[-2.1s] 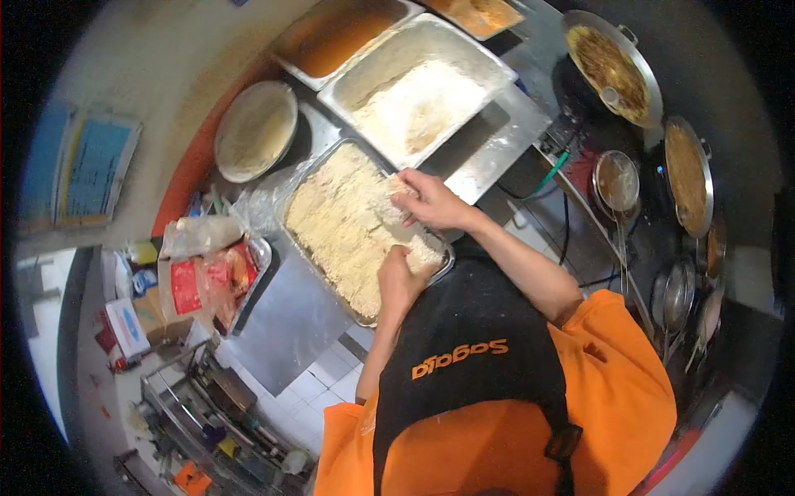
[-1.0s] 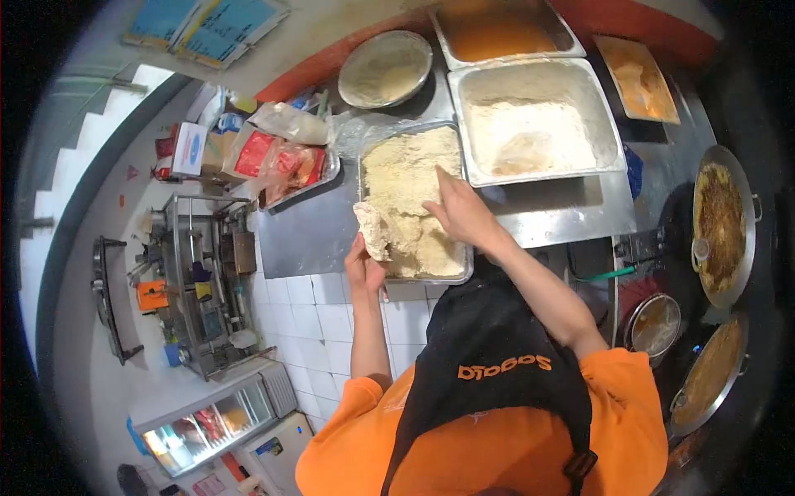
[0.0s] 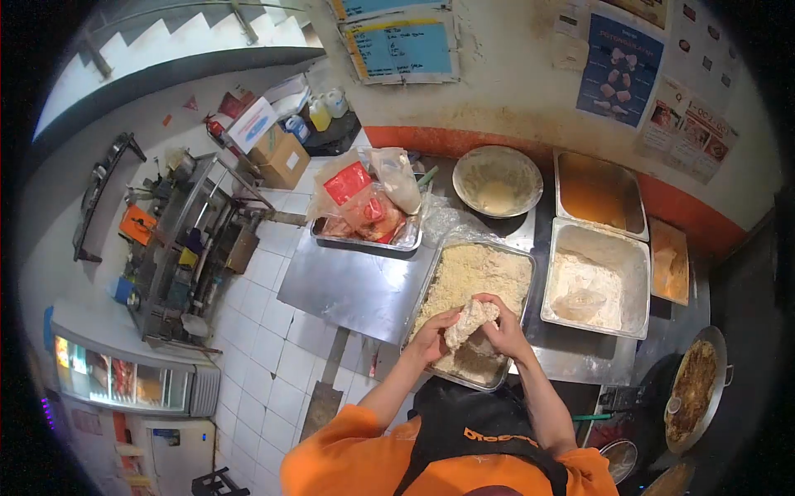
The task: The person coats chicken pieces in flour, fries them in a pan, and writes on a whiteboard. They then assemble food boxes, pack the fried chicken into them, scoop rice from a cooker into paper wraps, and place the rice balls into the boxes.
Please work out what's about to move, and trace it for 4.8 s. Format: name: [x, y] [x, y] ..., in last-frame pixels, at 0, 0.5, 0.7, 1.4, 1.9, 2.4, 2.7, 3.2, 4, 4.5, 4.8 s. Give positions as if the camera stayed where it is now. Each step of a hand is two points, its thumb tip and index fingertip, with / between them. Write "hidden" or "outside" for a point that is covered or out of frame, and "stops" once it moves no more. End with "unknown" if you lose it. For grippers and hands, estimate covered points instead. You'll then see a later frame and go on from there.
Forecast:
flour-coated chicken pieces: [471, 322] [433, 303] [441, 310] [464, 315] [694, 376] [698, 367] [697, 374] hidden hidden hidden hidden
metal tray with plastic bags: [368, 205] [368, 205] [368, 205] [368, 205] [368, 205] [368, 205] [368, 205] [368, 205] [362, 203] [344, 224] [342, 238]
left hand: [454, 314]/[469, 304] [433, 312]/[431, 297] [442, 314]/[440, 301] [452, 316]/[452, 293] [432, 302]/[422, 287] [460, 337]/[452, 320] [439, 342]/[429, 330] [391, 215]/[390, 205] [352, 237]/[345, 240] [336, 268]/[328, 268] [331, 289]/[322, 283]
right hand: [484, 317]/[482, 291] [489, 318]/[491, 301] [484, 318]/[492, 299] [467, 306]/[472, 296] [707, 373]/[707, 372] [713, 360]/[709, 368] [714, 368]/[712, 373] [686, 371]/[692, 364] [488, 278]/[495, 266] [415, 156]/[411, 150] [364, 179]/[364, 180]

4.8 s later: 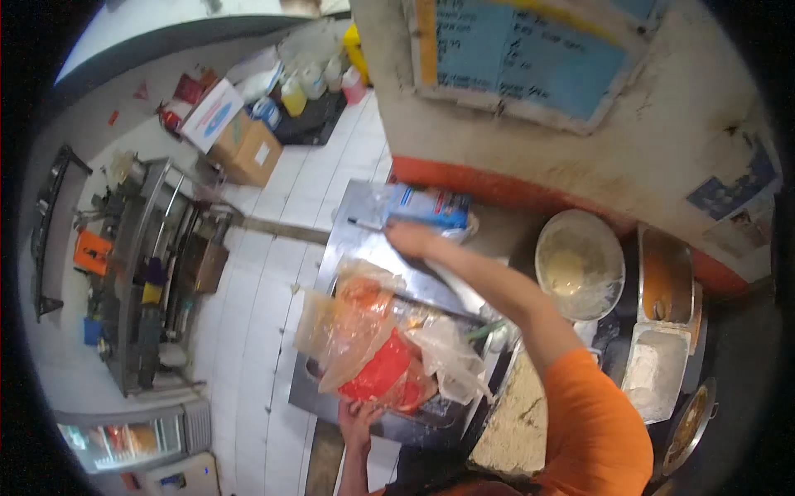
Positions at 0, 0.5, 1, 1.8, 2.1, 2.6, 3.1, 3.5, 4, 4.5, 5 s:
white marker pen: [370, 226] [284, 375] outside outside outside outside outside outside outside [666, 168] outside
black marker cap: [352, 221] [264, 389] [357, 454] hidden hidden hidden hidden hidden hidden [275, 390] [451, 457]
left hand: [371, 407]/[353, 395] [266, 397]/[247, 374] [342, 444]/[355, 444] [329, 403]/[330, 406] [328, 403]/[328, 405] [330, 402]/[330, 404] [329, 401]/[328, 404] [328, 401]/[328, 404] [329, 402]/[328, 406] [277, 415]/[280, 404] outside
right hand: [392, 237]/[390, 234] [339, 353]/[336, 326] [371, 485]/[305, 473] outside outside outside outside outside outside [656, 119]/[622, 118] outside

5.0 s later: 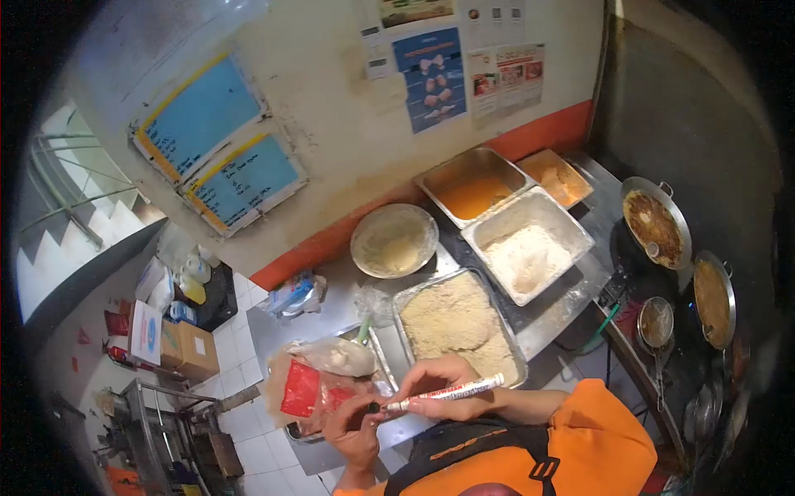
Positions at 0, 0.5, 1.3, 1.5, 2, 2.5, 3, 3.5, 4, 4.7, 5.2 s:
white marker pen: [447, 393] [500, 420] [345, 298] stops
black marker cap: [374, 408] [446, 426] [330, 305] hidden hidden hidden hidden hidden hidden hidden hidden
left hand: [381, 409]/[368, 397] [512, 442]/[511, 432] [303, 280]/[299, 271] [322, 118]/[320, 118] [366, 40]/[366, 43] [365, 33]/[370, 38] [360, 37]/[364, 42] stops
right hand: [411, 409]/[400, 398] [549, 447]/[544, 439] [436, 86]/[431, 91] [404, 40]/[398, 42] [380, 35]/[377, 41] [375, 35]/[373, 39] [379, 37]/[375, 38] [379, 39]/[374, 40] [378, 43]/[374, 41] [377, 44]/[375, 40] [434, 47]/[427, 48]

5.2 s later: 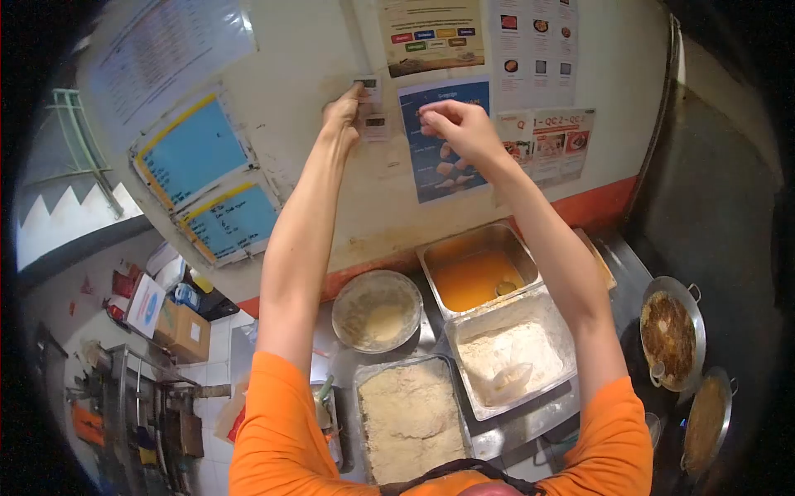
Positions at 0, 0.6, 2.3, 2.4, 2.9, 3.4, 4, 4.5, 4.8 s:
left hand: [359, 83]/[367, 89] [352, 85]/[355, 91] outside outside unknown
right hand: [429, 118]/[424, 116] [567, 430]/[563, 423] unknown

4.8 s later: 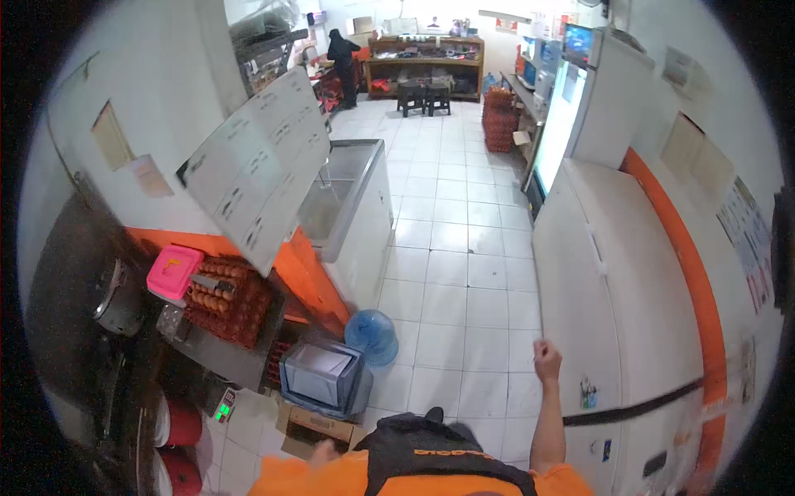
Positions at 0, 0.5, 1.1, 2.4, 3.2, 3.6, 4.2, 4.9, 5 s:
left hand: [337, 434]/[336, 433] [424, 227]/[417, 214] [390, 113]/[384, 109] [334, 93]/[331, 94] [298, 98]/[297, 101] [305, 93]/[304, 97] [299, 78]/[296, 78] [296, 69]/[291, 71] [297, 70]/[292, 73]
right hand: [535, 348]/[537, 350] [528, 263]/[530, 272] [427, 115]/[427, 122] [344, 100]/[341, 103] [306, 77]/[305, 78] [283, 79]/[283, 80] [289, 64]/[288, 65] [299, 68]/[294, 70] [296, 69]/[292, 70]

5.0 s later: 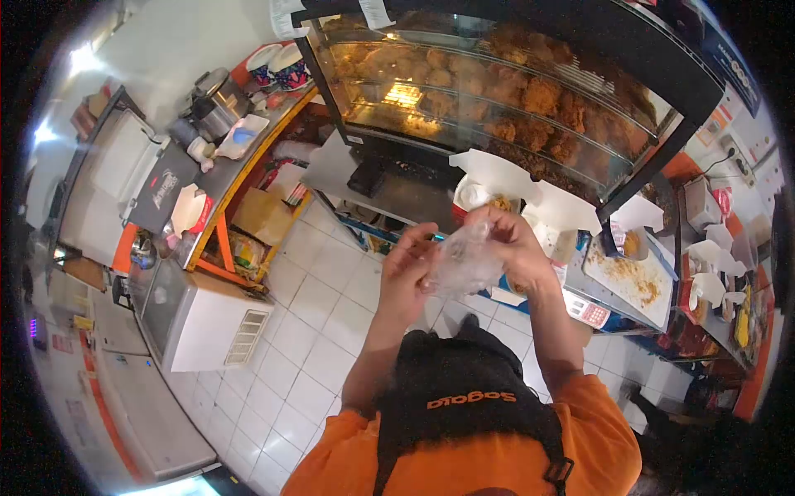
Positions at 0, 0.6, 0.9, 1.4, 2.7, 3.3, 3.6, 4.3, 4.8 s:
clear plastic glove: [465, 263] [465, 215] [436, 201] [366, 178] [417, 190] [463, 225] hidden hidden hidden
flat black rectangular pad: [366, 176] [366, 176] [366, 176] [366, 176] [366, 176] [366, 176] [366, 176] [362, 171] [319, 145]
left hand: [439, 263]/[431, 227] [448, 213]/[436, 186] [416, 210]/[403, 195] [360, 184]/[350, 180] [406, 225]/[401, 208] [445, 259]/[446, 257] [446, 266]/[449, 265] [288, 259]/[284, 247] [257, 245]/[258, 238]
right hand: [474, 253]/[464, 223] [478, 198]/[471, 175] [450, 205]/[458, 189] [387, 173]/[386, 153] [431, 190]/[411, 181] [478, 206]/[466, 193] [484, 202]/[489, 197] [360, 185]/[381, 163] [327, 152]/[348, 138]

